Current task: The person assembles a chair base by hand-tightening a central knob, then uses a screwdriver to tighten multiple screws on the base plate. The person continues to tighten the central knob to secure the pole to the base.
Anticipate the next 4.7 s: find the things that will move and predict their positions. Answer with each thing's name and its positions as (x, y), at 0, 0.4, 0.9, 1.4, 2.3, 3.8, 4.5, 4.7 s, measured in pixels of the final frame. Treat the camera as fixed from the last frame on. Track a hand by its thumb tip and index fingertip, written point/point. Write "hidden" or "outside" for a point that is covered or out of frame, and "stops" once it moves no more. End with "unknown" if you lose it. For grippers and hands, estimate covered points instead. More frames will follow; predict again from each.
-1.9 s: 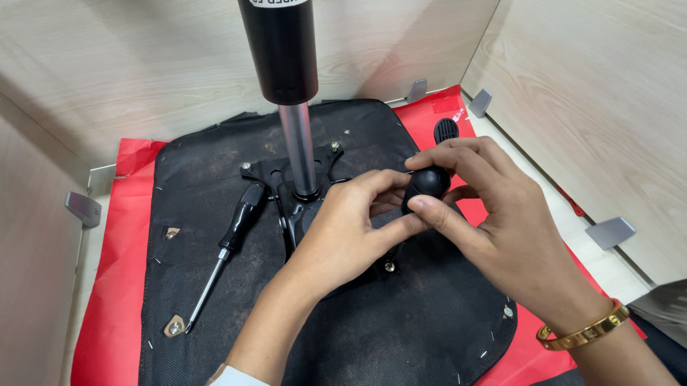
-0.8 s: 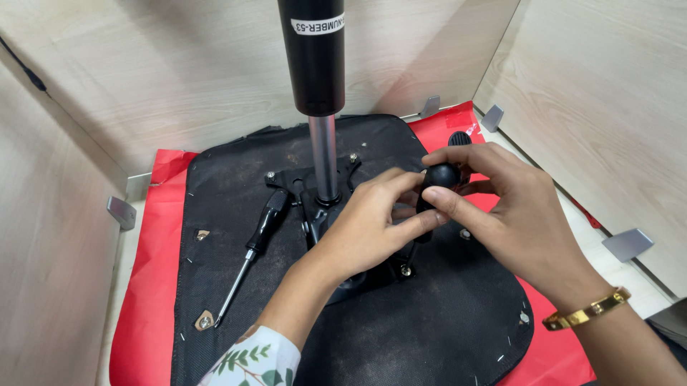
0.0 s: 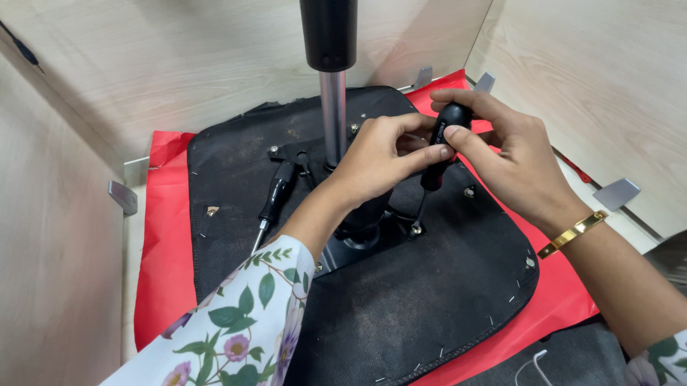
black-handled screwdriver with dark shaft: (439, 155) (438, 154) (439, 155) (430, 149) (435, 127) (433, 148) stops
left hand: (450, 149)/(448, 126) (454, 156)/(440, 126) (454, 153)/(443, 127) (439, 150)/(429, 129) (435, 149)/(429, 126) (439, 152)/(438, 126) (450, 161)/(445, 126) (453, 161)/(448, 127)
right hand: (452, 130)/(436, 97) (433, 126)/(442, 97) (427, 128)/(452, 100) (417, 120)/(446, 100) (414, 124)/(443, 104) (414, 127)/(439, 98) (450, 122)/(441, 98) (455, 125)/(448, 99)

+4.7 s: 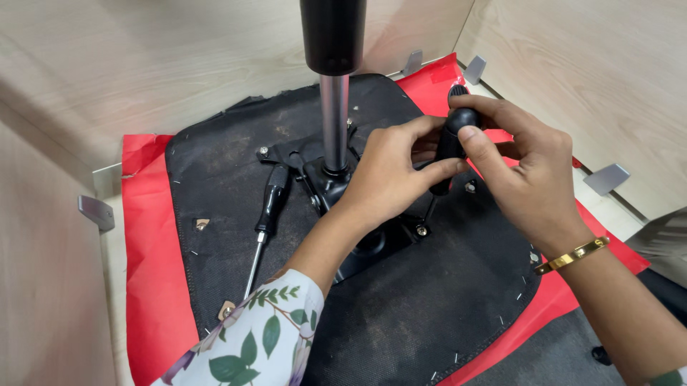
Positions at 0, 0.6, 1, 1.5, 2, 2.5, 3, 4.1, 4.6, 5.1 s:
black-handled screwdriver with dark shaft: (448, 155) (453, 154) (450, 154) (449, 154) (450, 152) (444, 151) (445, 152) (459, 163) (458, 161) (454, 161)
left hand: (466, 166)/(457, 128) (462, 166)/(460, 130) (466, 166)/(457, 134) (466, 161)/(455, 129) (465, 160)/(454, 129) (463, 158)/(448, 132) (461, 159)/(452, 128) (466, 172)/(454, 144) (471, 164)/(455, 141) (468, 164)/(459, 136)
right hand: (469, 130)/(459, 101) (469, 131)/(461, 102) (466, 133)/(461, 104) (462, 136)/(459, 106) (462, 137)/(458, 103) (457, 135)/(453, 103) (457, 132)/(453, 101) (455, 145)/(486, 117) (469, 136)/(457, 103) (454, 138)/(463, 104)

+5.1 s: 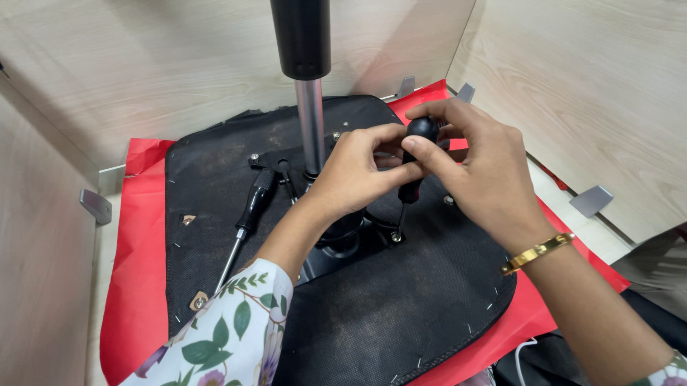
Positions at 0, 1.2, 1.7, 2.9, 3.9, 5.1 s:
left hand: (425, 168)/(421, 144) (423, 163)/(420, 146) (421, 171)/(423, 151) (418, 174)/(418, 144) (418, 174)/(412, 162) (423, 173)/(420, 145)
right hand: (408, 141)/(419, 113) (406, 143)/(425, 118) (409, 146)/(428, 110) (419, 154)/(414, 122) (392, 151)/(429, 123) (413, 153)/(399, 114)

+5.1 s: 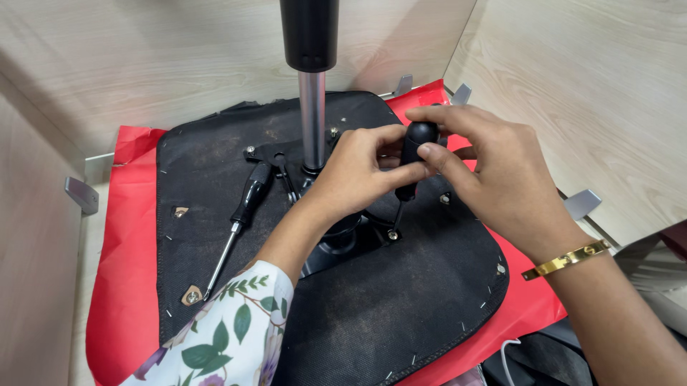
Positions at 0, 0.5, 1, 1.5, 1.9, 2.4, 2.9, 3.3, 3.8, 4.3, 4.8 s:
black-handled screwdriver with dark shaft: (411, 161) (419, 165) (422, 161) (422, 163) (424, 161) (421, 157) (414, 157) (417, 160) (417, 163) (424, 151) (420, 150)
left hand: (431, 170)/(429, 143) (427, 176)/(426, 154) (435, 178)/(422, 153) (434, 176)/(426, 159) (433, 174)/(424, 150) (434, 168)/(424, 152) (433, 171)/(419, 151) (432, 172)/(424, 154) (426, 178)/(417, 164) (446, 162)/(436, 138) (447, 162)/(448, 157)
right hand: (424, 150)/(412, 110) (420, 153)/(443, 123) (415, 143)/(429, 113) (423, 159)/(429, 127) (418, 149)/(442, 114) (426, 133)/(420, 100) (408, 135)/(430, 114) (415, 151)/(413, 103) (407, 147)/(425, 118) (408, 156)/(427, 121) (398, 154)/(422, 125)

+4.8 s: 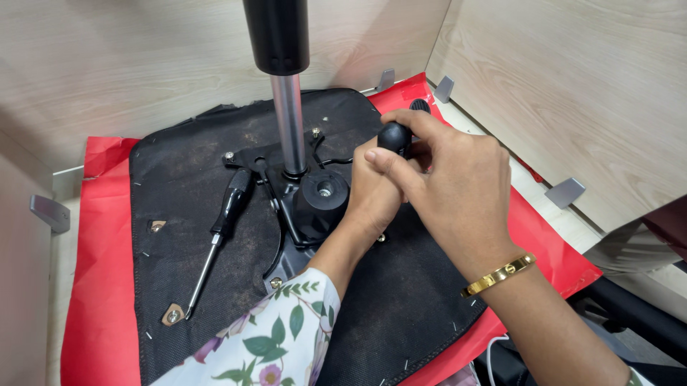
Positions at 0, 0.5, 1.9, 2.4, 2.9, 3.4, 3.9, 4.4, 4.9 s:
black-handled screwdriver with dark shaft: (392, 149) (398, 145) (415, 142) (403, 145) (404, 145) (408, 157) (396, 169) (381, 169) (400, 167)
left hand: (420, 159)/(420, 154) (415, 157)/(416, 164) (431, 150)/(420, 131) (441, 142)/(432, 150) (420, 165)/(413, 171) (423, 190)/(424, 169) (414, 183)/(399, 157) (409, 173)/(401, 185) (421, 183)/(420, 181)
right hand: (369, 154)/(391, 124) (384, 151)/(392, 116) (401, 147)/(419, 115) (387, 156)/(407, 121) (378, 152)/(415, 130) (369, 166)/(371, 147) (367, 93)/(365, 104) (359, 90)/(359, 102) (401, 79)/(398, 89)

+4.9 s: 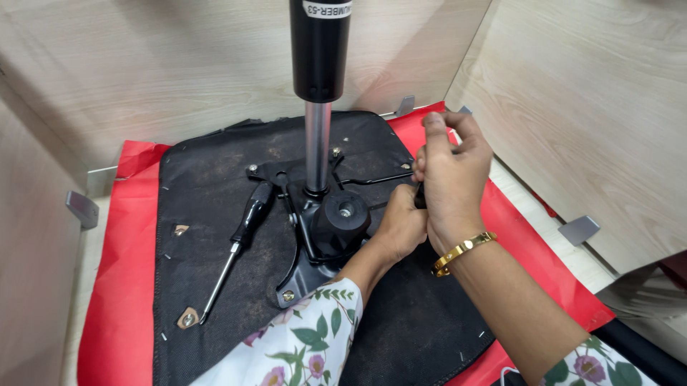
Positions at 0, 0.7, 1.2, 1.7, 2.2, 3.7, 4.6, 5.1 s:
black-handled screwdriver with dark shaft: (421, 195) (444, 206) (429, 211) (407, 206) (409, 206) (179, 142) (200, 104) (203, 102)
left hand: (439, 212)/(438, 210) (399, 191)/(409, 176) (365, 199)/(359, 199) (366, 199)/(366, 199) (366, 198)/(366, 197) (203, 150)/(133, 112) (213, 112)/(166, 78) (216, 108)/(169, 72)
right hand: (428, 115)/(424, 123) (459, 128)/(439, 148) (433, 131)/(417, 149) (401, 123)/(383, 131) (430, 114)/(413, 123) (294, 216)/(306, 211) (303, 207)/(315, 211) (304, 208)/(315, 211)

